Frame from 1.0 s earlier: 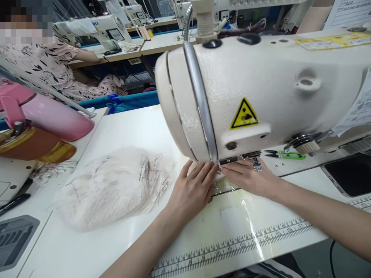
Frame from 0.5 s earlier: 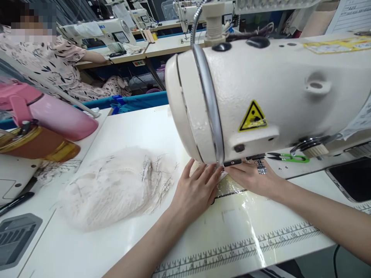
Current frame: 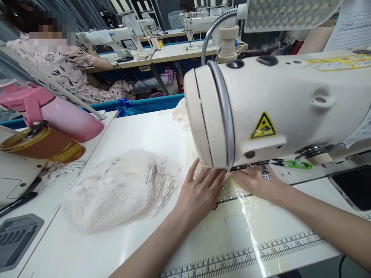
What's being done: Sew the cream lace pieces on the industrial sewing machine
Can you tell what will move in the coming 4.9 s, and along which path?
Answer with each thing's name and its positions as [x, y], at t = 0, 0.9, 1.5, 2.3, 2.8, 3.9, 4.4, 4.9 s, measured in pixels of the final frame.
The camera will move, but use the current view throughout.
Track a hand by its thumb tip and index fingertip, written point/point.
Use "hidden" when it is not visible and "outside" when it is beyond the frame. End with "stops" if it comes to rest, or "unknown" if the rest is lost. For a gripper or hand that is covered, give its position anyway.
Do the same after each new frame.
cream lace piece: [204, 168] [219, 177] [214, 178] [222, 186] [220, 189] [222, 187] [223, 187] [202, 170]
left hand: [219, 185]/[226, 174] [211, 183]/[219, 174] [217, 191]/[217, 195] [215, 194]/[226, 174] [216, 196]/[229, 177] [218, 193]/[227, 173] [221, 194]/[229, 172] [222, 192]/[229, 183]
right hand: [242, 171]/[231, 170] [235, 177]/[228, 178] [228, 198]/[226, 194] [230, 196]/[226, 199] [227, 198]/[227, 200] [238, 183]/[231, 191] [243, 174]/[237, 180] [238, 179]/[231, 182]

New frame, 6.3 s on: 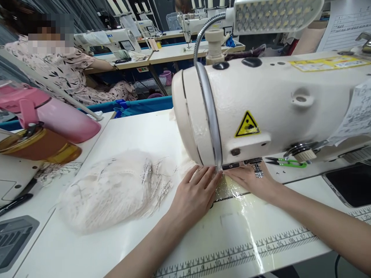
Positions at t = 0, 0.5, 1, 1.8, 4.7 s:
cream lace piece: [111, 190] [111, 190] [111, 190] [111, 190] [126, 191]
left hand: [216, 186]/[222, 173] [217, 185]/[221, 171] [214, 184]/[219, 173] [216, 182]/[217, 171] [130, 197]/[137, 194]
right hand: [232, 171]/[223, 174] [230, 171]/[225, 160] unknown

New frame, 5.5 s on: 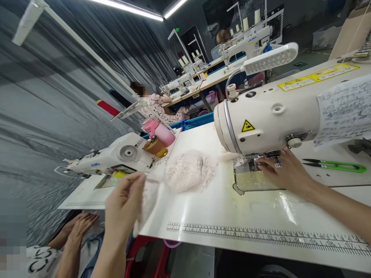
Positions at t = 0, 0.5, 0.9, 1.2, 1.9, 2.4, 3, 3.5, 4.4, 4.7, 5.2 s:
cream lace piece: [146, 201] [251, 202] [251, 193] [249, 189] [249, 189] [249, 192] [238, 175] [241, 167] [239, 168] [241, 170] [246, 170]
left hand: [142, 178]/[140, 178] [245, 175]/[249, 170] [257, 188]/[256, 169] [254, 185]/[254, 167] [253, 183]/[255, 166] [253, 182]/[254, 166] [247, 205]/[248, 204] [256, 190]/[251, 186] [244, 182]/[249, 183] [248, 186]/[250, 178] [246, 184]/[251, 177]
right hand: [262, 163]/[260, 161] [270, 158]/[269, 166] [268, 164]/[257, 165] unknown

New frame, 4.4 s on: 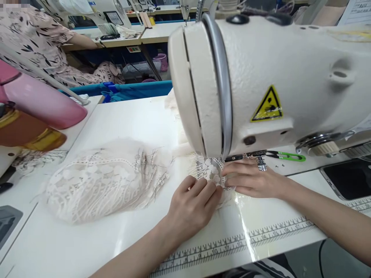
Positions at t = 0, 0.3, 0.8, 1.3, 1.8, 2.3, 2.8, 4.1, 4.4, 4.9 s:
cream lace piece: [210, 174] [212, 176] [217, 175] [216, 172] [207, 169] [209, 170] [213, 172] [205, 166] stops
left hand: [215, 190]/[220, 190] [218, 192]/[221, 181] [215, 189]/[220, 179] [219, 189]/[227, 178] [205, 186]/[214, 178] [207, 182]/[214, 171] [213, 184]/[219, 165] [207, 183]/[219, 168] stops
right hand: [234, 182]/[227, 186] [232, 185]/[225, 183] [234, 179]/[227, 178] [234, 176]/[226, 176] [227, 179]/[217, 181] [228, 176]/[218, 176] [235, 168]/[224, 169] [235, 168]/[221, 166] [228, 173]/[218, 175] [226, 174]/[219, 177]

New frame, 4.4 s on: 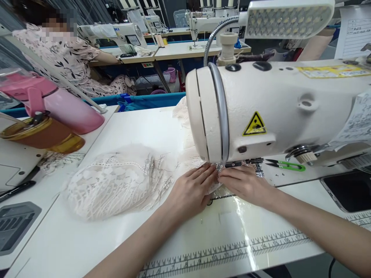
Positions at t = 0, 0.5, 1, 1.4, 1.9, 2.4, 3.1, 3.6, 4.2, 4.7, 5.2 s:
cream lace piece: [208, 171] [208, 173] [212, 175] [213, 172] [213, 172] [207, 168] [202, 166] [203, 165] [199, 163] [197, 164] [194, 162]
left hand: [209, 187]/[220, 173] [208, 189]/[219, 172] [212, 188]/[220, 170] [214, 188]/[220, 170] [217, 188]/[225, 173] [210, 186]/[219, 174] [213, 183]/[219, 172] [216, 182]/[221, 169] [215, 182]/[221, 169] [214, 184]/[225, 173] [217, 183]/[220, 171]
right hand: [229, 179]/[220, 181] [227, 180]/[221, 183] [230, 178]/[223, 180] [232, 175]/[226, 174] [241, 169]/[232, 174] [233, 176]/[222, 174] [230, 179]/[221, 180] [235, 172]/[224, 176] [233, 168]/[221, 171] [233, 174]/[223, 171] [225, 181]/[222, 171]

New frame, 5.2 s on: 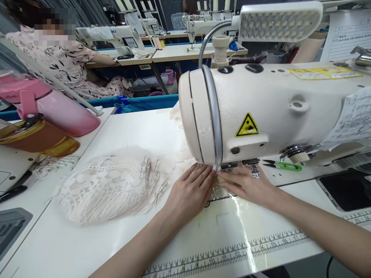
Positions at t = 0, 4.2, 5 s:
cream lace piece: [110, 186] [212, 199] [207, 195]
left hand: [214, 185]/[218, 173] [211, 184]/[219, 170] [196, 236]/[204, 224]

